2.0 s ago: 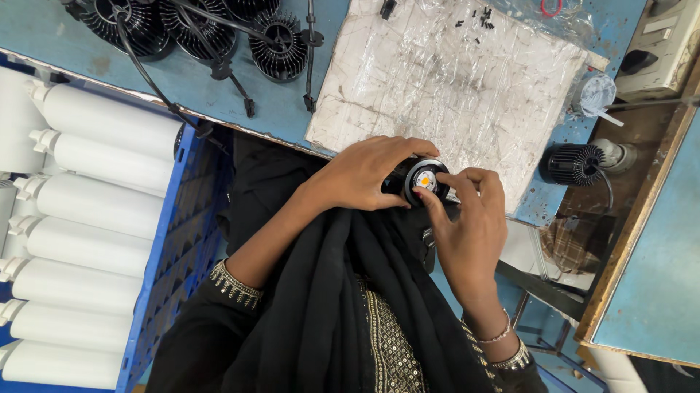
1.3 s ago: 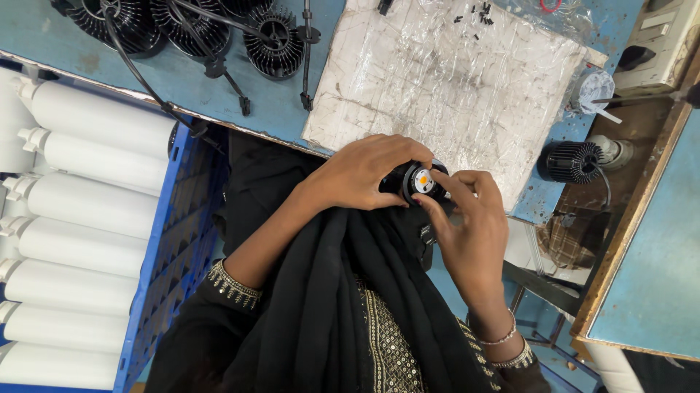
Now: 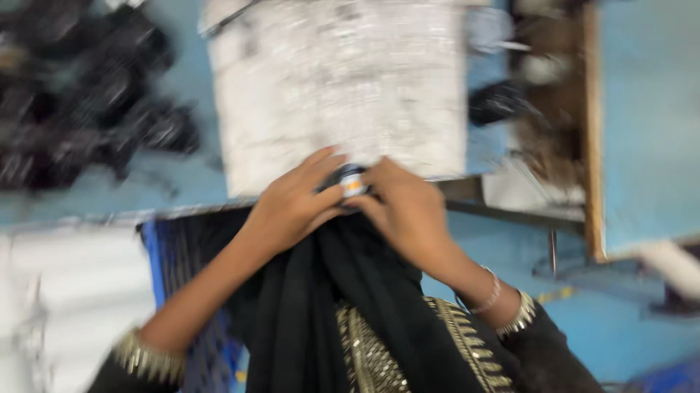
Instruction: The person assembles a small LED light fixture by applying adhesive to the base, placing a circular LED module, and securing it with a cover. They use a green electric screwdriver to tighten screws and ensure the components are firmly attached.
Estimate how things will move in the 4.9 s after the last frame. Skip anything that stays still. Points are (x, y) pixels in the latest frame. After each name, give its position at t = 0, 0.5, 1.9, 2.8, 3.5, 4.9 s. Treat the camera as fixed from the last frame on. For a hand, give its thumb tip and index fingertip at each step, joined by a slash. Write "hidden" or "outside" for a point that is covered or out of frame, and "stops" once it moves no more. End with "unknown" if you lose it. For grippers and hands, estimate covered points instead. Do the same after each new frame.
black round LED lamp housing: (350, 186) (350, 182) (350, 181) (344, 170) (350, 181) (355, 179)
left hand: (342, 214)/(341, 187) (333, 204)/(335, 181) (330, 207)/(340, 179) (328, 203)/(338, 166) (335, 173)/(348, 150) (336, 181)/(348, 151)
right hand: (350, 201)/(361, 184) (362, 217)/(370, 177) (368, 214)/(365, 189) (337, 199)/(347, 139) (338, 206)/(341, 151) (346, 202)/(338, 160)

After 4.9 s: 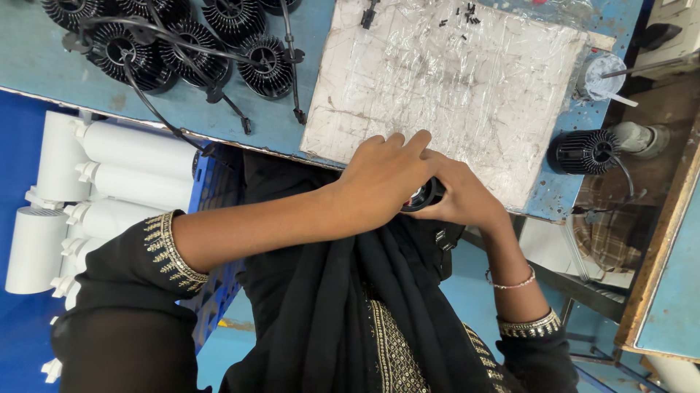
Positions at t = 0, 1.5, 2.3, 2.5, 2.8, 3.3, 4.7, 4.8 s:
black round LED lamp housing: (422, 193) (409, 181) (409, 181) (409, 182) (407, 182) (408, 184) (420, 198) (421, 198)
left hand: (404, 191)/(425, 165) (402, 215)/(414, 181) (401, 212)/(410, 181) (401, 213)/(411, 182) (400, 214)/(411, 183) (400, 213)/(411, 182) (410, 191)/(421, 174) (408, 192)/(419, 173)
right hand: (405, 213)/(409, 171) (411, 205)/(415, 167) (409, 205)/(417, 169) (411, 205)/(418, 168) (410, 206)/(418, 167) (416, 213)/(426, 174) stops

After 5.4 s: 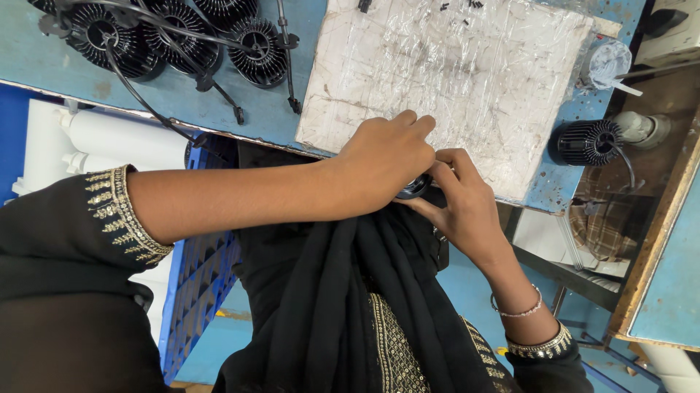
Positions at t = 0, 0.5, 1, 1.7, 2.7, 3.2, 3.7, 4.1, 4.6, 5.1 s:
black round LED lamp housing: (415, 186) (417, 186) (406, 173) (407, 175) (398, 178) (395, 178) (400, 175) stops
left hand: (397, 177)/(410, 163) (398, 179)/(415, 161) (387, 195)/(418, 171) (387, 204)/(411, 176) (388, 204)/(402, 179) (385, 205)/(400, 177) (382, 201)/(404, 178) (379, 199)/(399, 178) (386, 204)/(399, 177) (390, 198)/(404, 172)
right hand: (404, 200)/(428, 170) (401, 200)/(427, 170) (398, 200)/(424, 168) (407, 208)/(424, 175) (419, 188)/(407, 156) (417, 184)/(414, 158) (414, 185)/(408, 142) (375, 209)/(409, 135) (399, 208)/(395, 143) (410, 201)/(417, 162)

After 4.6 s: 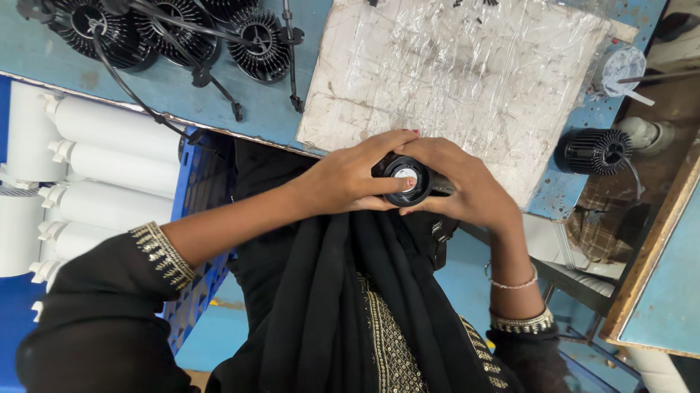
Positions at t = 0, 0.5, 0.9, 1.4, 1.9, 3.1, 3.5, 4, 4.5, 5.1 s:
black round LED lamp housing: (405, 180) (405, 176) (404, 178) (405, 175) (405, 173) (402, 174) (400, 175) (400, 178) (393, 179) (372, 181)
left hand: (392, 209)/(408, 184) (396, 203)/(413, 179) (398, 202)/(411, 178) (394, 203)/(410, 175) (389, 201)/(408, 173) (387, 200)/(405, 176) (385, 200)/(404, 178) (387, 202)/(401, 179) (380, 205)/(402, 182) (381, 206)/(388, 182)
right hand: (405, 214)/(405, 148) (417, 208)/(427, 169) (412, 208)/(419, 167) (409, 208)/(422, 170) (404, 208)/(420, 174) (484, 32)/(485, 30) (449, 142)/(452, 132) (410, 198)/(416, 190) (406, 202)/(420, 196) (400, 204)/(413, 194)

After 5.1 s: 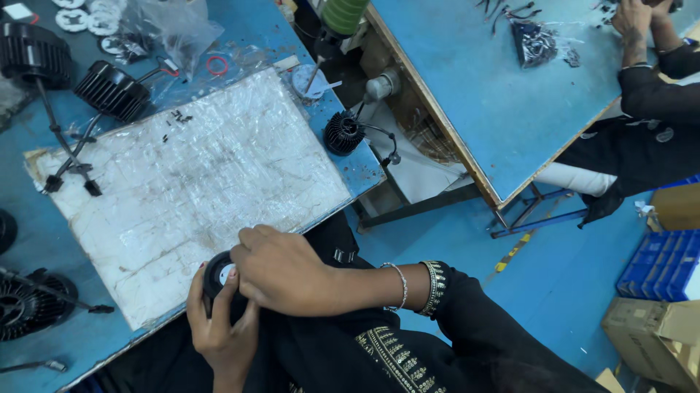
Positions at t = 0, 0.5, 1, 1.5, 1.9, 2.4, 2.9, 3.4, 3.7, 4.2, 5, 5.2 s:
black round LED lamp housing: (224, 279) (233, 249) (228, 250) stops
green electric screwdriver: (339, 22) (339, 22) (311, 34) (390, 144) (360, 163) (361, 158) (376, 147) (377, 143) (393, 137) (329, 186) (321, 194) (310, 198)
left hand: (253, 287)/(234, 269) (256, 269)/(229, 249) (250, 265)/(223, 251) (249, 270)/(220, 253) stops
right hand: (245, 280)/(249, 264) (251, 264)/(245, 255) (365, 109)/(361, 109) (411, 115)/(402, 116) (391, 136)/(360, 135) (429, 146)/(363, 130) (434, 148)/(380, 134) (426, 127)/(378, 124) (430, 150)/(405, 118) (405, 203)/(311, 157) (406, 231)/(296, 175) (402, 243)/(286, 180)

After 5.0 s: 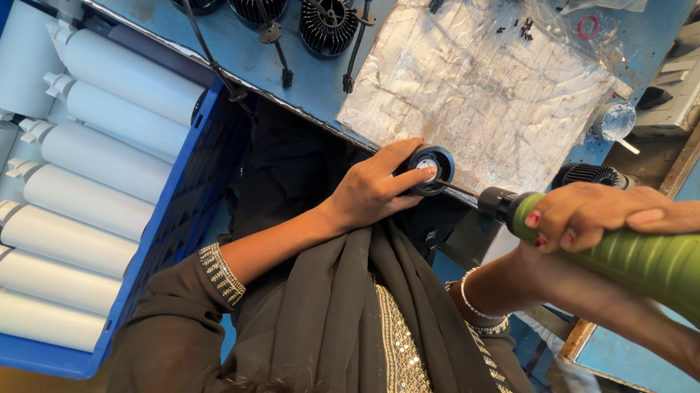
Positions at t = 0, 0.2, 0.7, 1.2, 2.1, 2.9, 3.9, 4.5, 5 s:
green electric screwdriver: (602, 238) (600, 234) (613, 238) (609, 242) (599, 239) (596, 237) (638, 218) (624, 205) (619, 207)
left hand: (415, 197)/(430, 167) (416, 195)/(429, 167) (418, 196)/(431, 168) (417, 199)/(430, 169) (417, 197)/(430, 167) (416, 194)/(429, 164) (420, 195)/(435, 167) (430, 193)/(442, 165) (426, 194)/(438, 167)
right hand: (689, 356)/(639, 215) (693, 365)/(642, 214) outside/(646, 201) outside/(645, 213) outside/(641, 210) outside/(658, 213) outside outside/(697, 181) outside/(674, 183)

